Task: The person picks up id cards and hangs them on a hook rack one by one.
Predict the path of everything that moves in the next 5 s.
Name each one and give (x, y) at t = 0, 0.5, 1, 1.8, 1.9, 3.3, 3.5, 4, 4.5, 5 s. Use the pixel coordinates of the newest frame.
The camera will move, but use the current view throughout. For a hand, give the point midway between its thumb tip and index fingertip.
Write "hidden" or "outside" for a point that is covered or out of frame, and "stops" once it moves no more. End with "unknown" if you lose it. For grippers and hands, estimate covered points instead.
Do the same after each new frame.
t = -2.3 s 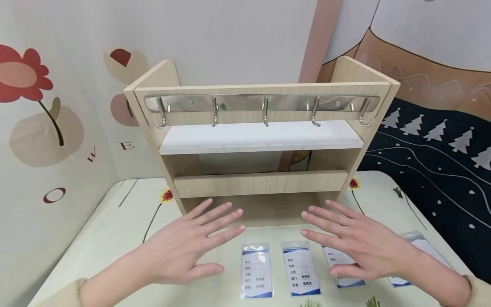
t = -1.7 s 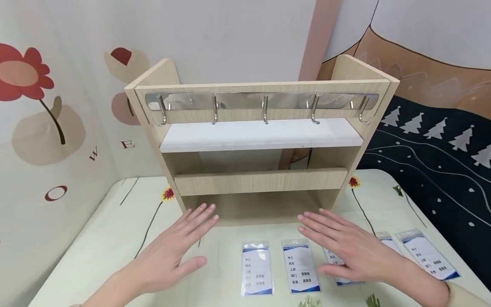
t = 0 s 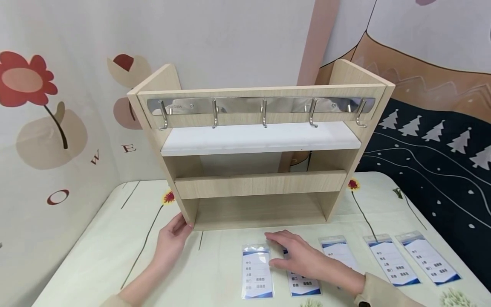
blue and white ID card in clear sleeve: (257, 271) (257, 271) (257, 271) (257, 272) (258, 271) (258, 273) (259, 272) (258, 269) (258, 264) (258, 260)
right hand: (260, 249) (259, 250) (258, 253) (257, 252) (256, 252) (256, 252) (257, 251) (257, 248) (257, 241) (257, 237)

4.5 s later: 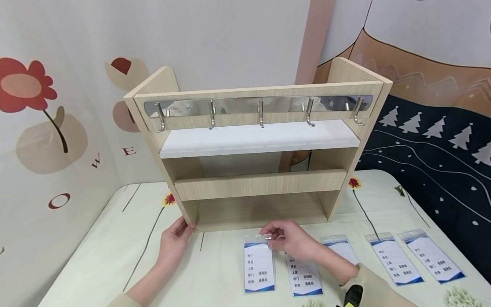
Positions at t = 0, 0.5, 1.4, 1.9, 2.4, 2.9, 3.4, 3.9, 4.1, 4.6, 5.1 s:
blue and white ID card in clear sleeve: (259, 264) (259, 260) (256, 241) (247, 227) (242, 215) (239, 204) (232, 191) (224, 180) (220, 181) (211, 175) (201, 166)
right hand: (258, 241) (257, 238) (257, 224) (250, 213) (247, 206) (243, 195) (237, 182) (230, 168) (226, 169) (217, 163) (206, 151)

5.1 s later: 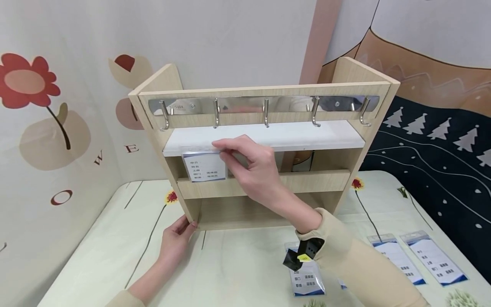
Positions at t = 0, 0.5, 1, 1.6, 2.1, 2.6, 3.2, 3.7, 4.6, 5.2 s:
blue and white ID card in clear sleeve: (205, 165) (191, 160) (180, 156) (170, 152) (165, 149) (166, 151) (167, 155) (169, 158) (171, 152) (174, 153)
right hand: (210, 150) (196, 146) (185, 141) (173, 137) (169, 133) (167, 131) (168, 129) (167, 128) (176, 131) (205, 168)

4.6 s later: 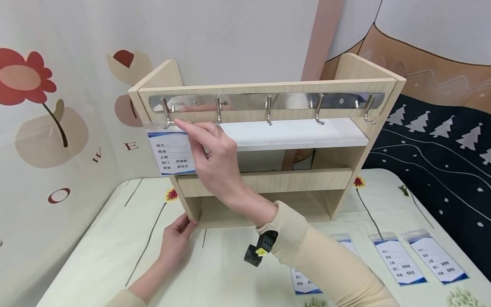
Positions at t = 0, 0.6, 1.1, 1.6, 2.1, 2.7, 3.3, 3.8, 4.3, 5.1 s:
blue and white ID card in clear sleeve: (302, 281) (302, 281) (302, 281) (302, 281) (302, 281) (302, 281) (302, 281) (302, 281) (309, 268) (309, 269)
right hand: (177, 128) (207, 166) (240, 203) (266, 217) (288, 224) (297, 237) (297, 247) stops

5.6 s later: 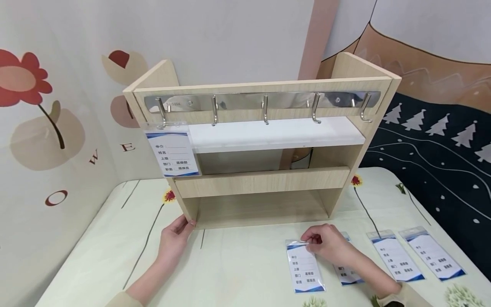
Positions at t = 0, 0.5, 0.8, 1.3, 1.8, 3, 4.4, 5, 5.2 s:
blue and white ID card in clear sleeve: (305, 266) (305, 265) (304, 262) (303, 263) (298, 259) (276, 221) (245, 186) (227, 169) (222, 163)
right hand: (298, 246) (297, 245) (298, 242) (295, 241) (290, 231) (275, 198) (246, 165) (229, 149) (223, 143)

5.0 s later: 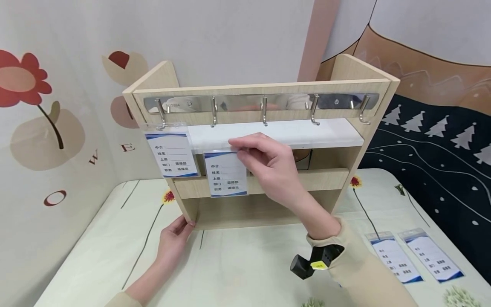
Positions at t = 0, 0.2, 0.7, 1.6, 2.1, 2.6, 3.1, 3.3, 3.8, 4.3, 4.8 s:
blue and white ID card in clear sleeve: (226, 170) (221, 164) (215, 156) (214, 152) (217, 150) stops
right hand: (228, 150) (222, 144) (217, 135) (215, 127) (217, 125) (222, 127) (237, 141) (246, 153) (277, 186) (314, 207) (325, 232)

